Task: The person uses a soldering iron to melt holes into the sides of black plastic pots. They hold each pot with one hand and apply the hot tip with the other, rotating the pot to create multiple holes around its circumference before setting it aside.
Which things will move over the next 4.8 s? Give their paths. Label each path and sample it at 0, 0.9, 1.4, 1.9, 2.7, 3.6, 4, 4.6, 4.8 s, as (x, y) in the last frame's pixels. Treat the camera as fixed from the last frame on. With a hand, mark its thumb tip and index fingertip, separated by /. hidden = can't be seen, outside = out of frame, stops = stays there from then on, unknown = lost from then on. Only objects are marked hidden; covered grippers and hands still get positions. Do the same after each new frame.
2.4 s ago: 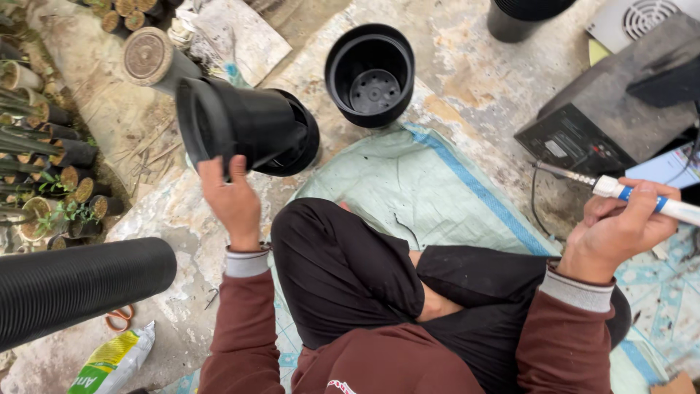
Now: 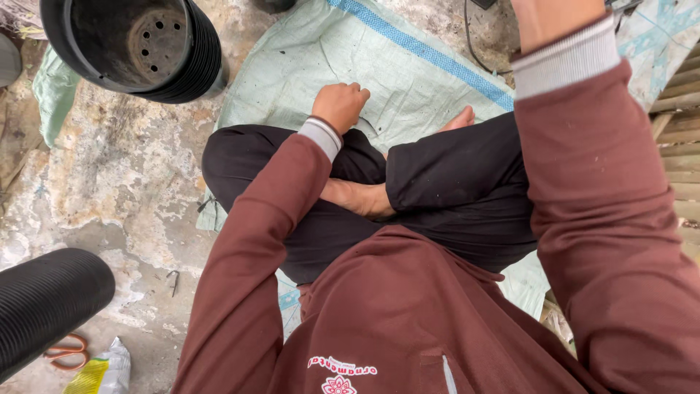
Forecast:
dusty dark grey plastic pot: (122, 35) (122, 35) (122, 35) (122, 35) (122, 35) (122, 35) outside outside outside
thin curved black scrap: (367, 123) outside stops
left hand: (362, 114)/(363, 99) outside outside outside outside (199, 12)/outside outside outside outside

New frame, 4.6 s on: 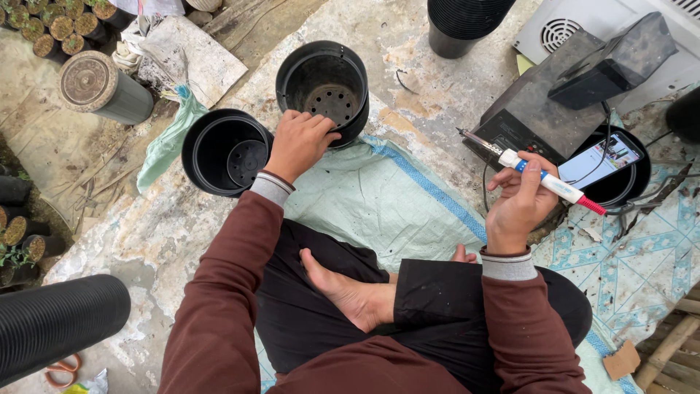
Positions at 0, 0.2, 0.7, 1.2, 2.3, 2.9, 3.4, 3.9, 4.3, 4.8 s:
white, blue and red soldering iron: (530, 171) (534, 172) (557, 177) (539, 179) (485, 192) (479, 192) (466, 190) (456, 187) (515, 173) (496, 166)
dusty dark grey plastic pot: (322, 90) (321, 85) (413, 155) (417, 171) (416, 166) (417, 167) (417, 167) (416, 168) (410, 172) (431, 185)
black plastic pot: (327, 107) (327, 107) (445, 192) (416, 208) (408, 197) (409, 198) (410, 199) (409, 200) (406, 205) (421, 223)
left hand: (338, 136)/(328, 131) (336, 128)/(327, 125) (410, 210)/(398, 180) (419, 178)/(406, 171) (402, 156)/(399, 162) (402, 157)/(401, 163) (401, 158)/(401, 163) (400, 157)/(401, 163) (376, 145)/(373, 172) (365, 152)/(387, 145)
right hand: (537, 162)/(523, 157) (541, 163)/(527, 158) (570, 191)/(569, 161) (536, 170)/(527, 164) (465, 181)/(463, 181) (458, 181)/(458, 181) (444, 179)/(447, 182) (438, 177)/(441, 179) (506, 164)/(499, 159) (496, 159)/(482, 160)

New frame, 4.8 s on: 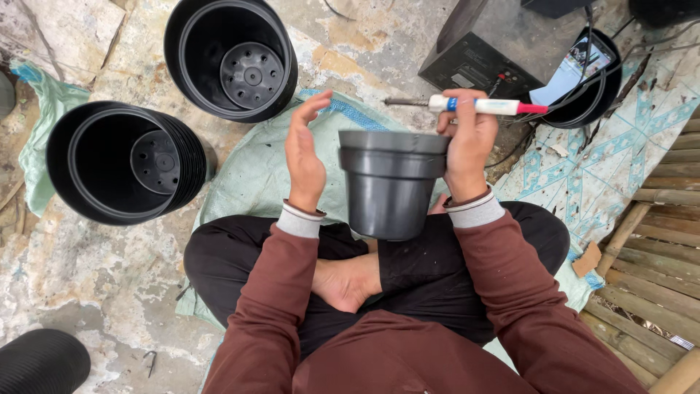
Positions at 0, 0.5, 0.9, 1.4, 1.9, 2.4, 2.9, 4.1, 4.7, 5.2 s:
white, blue and red soldering iron: (465, 105) (473, 132) (446, 158) (444, 157) (433, 151) (427, 147) (424, 144) (443, 104) (437, 115) (470, 155)
dusty dark grey plastic pot: (393, 141) (364, 128) (360, 126) (360, 125) (358, 125) (359, 126) (361, 130) (378, 115) (391, 146) (362, 125)
black plastic pot: (390, 189) (368, 173) (363, 170) (365, 169) (362, 169) (362, 170) (363, 173) (388, 176) (389, 194) (363, 172)
left hand: (306, 128)/(330, 107) (336, 122)/(335, 142) (334, 118)/(331, 142) (335, 118)/(331, 142) (331, 118)/(328, 141) (332, 120)/(331, 142) (337, 123)/(334, 145) (310, 128)/(327, 139) (384, 149)/(376, 148) (352, 123)/(343, 141)
right hand: (465, 97)/(447, 99) (450, 123)/(448, 117) (420, 147)/(419, 145) (419, 146)/(418, 143) (405, 145)/(407, 145) (401, 142)/(404, 143) (397, 143)/(401, 146) (456, 94)/(433, 89) (422, 107)/(421, 104) (444, 141)/(444, 141)

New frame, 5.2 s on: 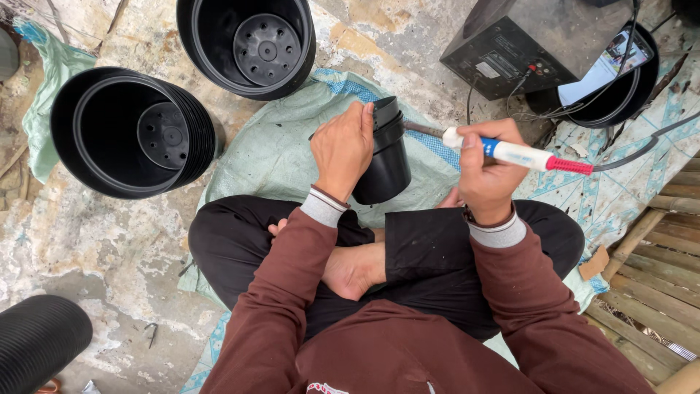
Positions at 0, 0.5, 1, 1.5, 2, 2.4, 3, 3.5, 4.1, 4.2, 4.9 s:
white, blue and red soldering iron: (495, 149) (459, 153) (454, 154) (436, 156) (431, 156) (427, 153) (574, 107) (557, 98) (538, 99) (537, 99) (555, 101)
dusty dark grey plastic pot: (381, 109) (377, 107) (379, 107) (377, 109) (376, 109) (379, 109) (362, 136) outside outside outside (240, 19)
black plastic pot: (378, 159) (377, 155) (378, 155) (374, 156) (374, 158) (374, 158) (370, 174) (113, 118) (127, 139) stops
left hand: (371, 107)/(360, 125) (364, 98)/(352, 117) (367, 97)/(354, 117) (362, 100)/(350, 117) (362, 101)/(350, 119) (366, 103)/(353, 120) (368, 167)/(362, 148) (66, 224)/(36, 196) (71, 179)/(31, 175) (67, 165)/(25, 158) (287, 84)/(276, 71)
right hand: (469, 132)/(468, 132) (434, 142)/(434, 140) (429, 142)/(429, 139) (410, 144)/(412, 143) (404, 143)/(408, 143) (401, 142)/(407, 142) (577, 90)/(565, 101) (567, 82)/(553, 94) (539, 88)/(531, 97) (538, 88)/(532, 97) (549, 84)/(539, 96)

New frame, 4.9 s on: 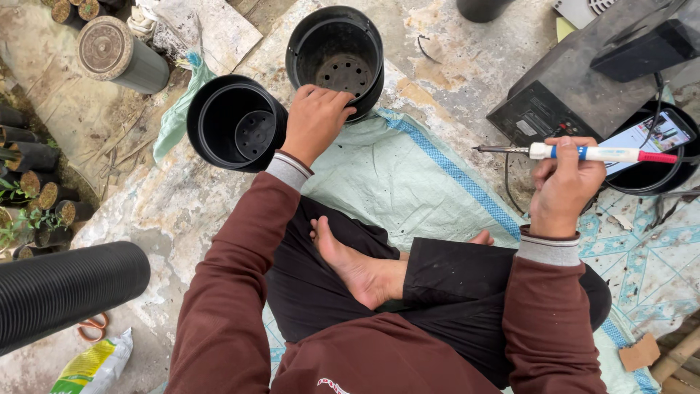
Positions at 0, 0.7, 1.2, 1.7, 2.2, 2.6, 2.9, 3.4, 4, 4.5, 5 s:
white, blue and red soldering iron: (575, 153) (561, 158) (561, 164) (561, 162) (576, 167) (568, 180) (539, 189) (516, 188) (509, 184) (504, 184) (494, 178)
dusty dark grey plastic pot: (334, 60) (336, 53) (365, 82) (433, 155) (436, 150) (437, 151) (435, 151) (443, 155) stops
black plastic pot: (340, 79) (343, 71) (404, 115) (443, 189) (434, 182) (434, 184) (430, 190) stops
left hand: (354, 109)/(349, 99) (350, 109)/(345, 101) (361, 136)/(354, 131) (430, 202)/(437, 168) (425, 181)/(420, 140) (432, 179)/(420, 148) (424, 153)/(413, 146) (422, 152)/(422, 152) stops
right hand: (570, 138)/(561, 148) (548, 145)/(540, 151) (559, 171)/(559, 149) (552, 162)/(557, 145) (574, 158)/(560, 152) (556, 165)/(544, 166) (517, 173)/(512, 175) (496, 174)/(494, 175) (489, 170)/(488, 172) (484, 170)/(483, 172) (473, 167)/(475, 170)

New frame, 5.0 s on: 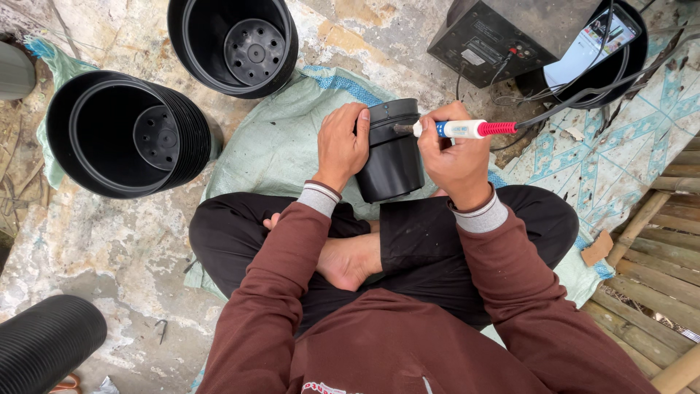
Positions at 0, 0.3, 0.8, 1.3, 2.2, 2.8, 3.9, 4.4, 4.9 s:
white, blue and red soldering iron: (451, 129) (447, 127) (441, 127) (437, 130) (466, 88) (482, 96) (449, 145) (452, 145) (441, 141)
left hand: (365, 112)/(367, 114) (363, 113)/(365, 113) (363, 115)/(365, 116) (365, 112)/(365, 116) (301, 105)/(313, 84) (357, 124)/(356, 135) (353, 111)/(348, 126) stops
right hand: (426, 120)/(428, 125) (423, 118)/(426, 124) (417, 119)/(422, 124) (421, 123)/(424, 126) (460, 76)/(445, 84) (462, 86)/(455, 89) (425, 134)/(423, 133) (426, 136)/(426, 135) (417, 134)/(418, 133)

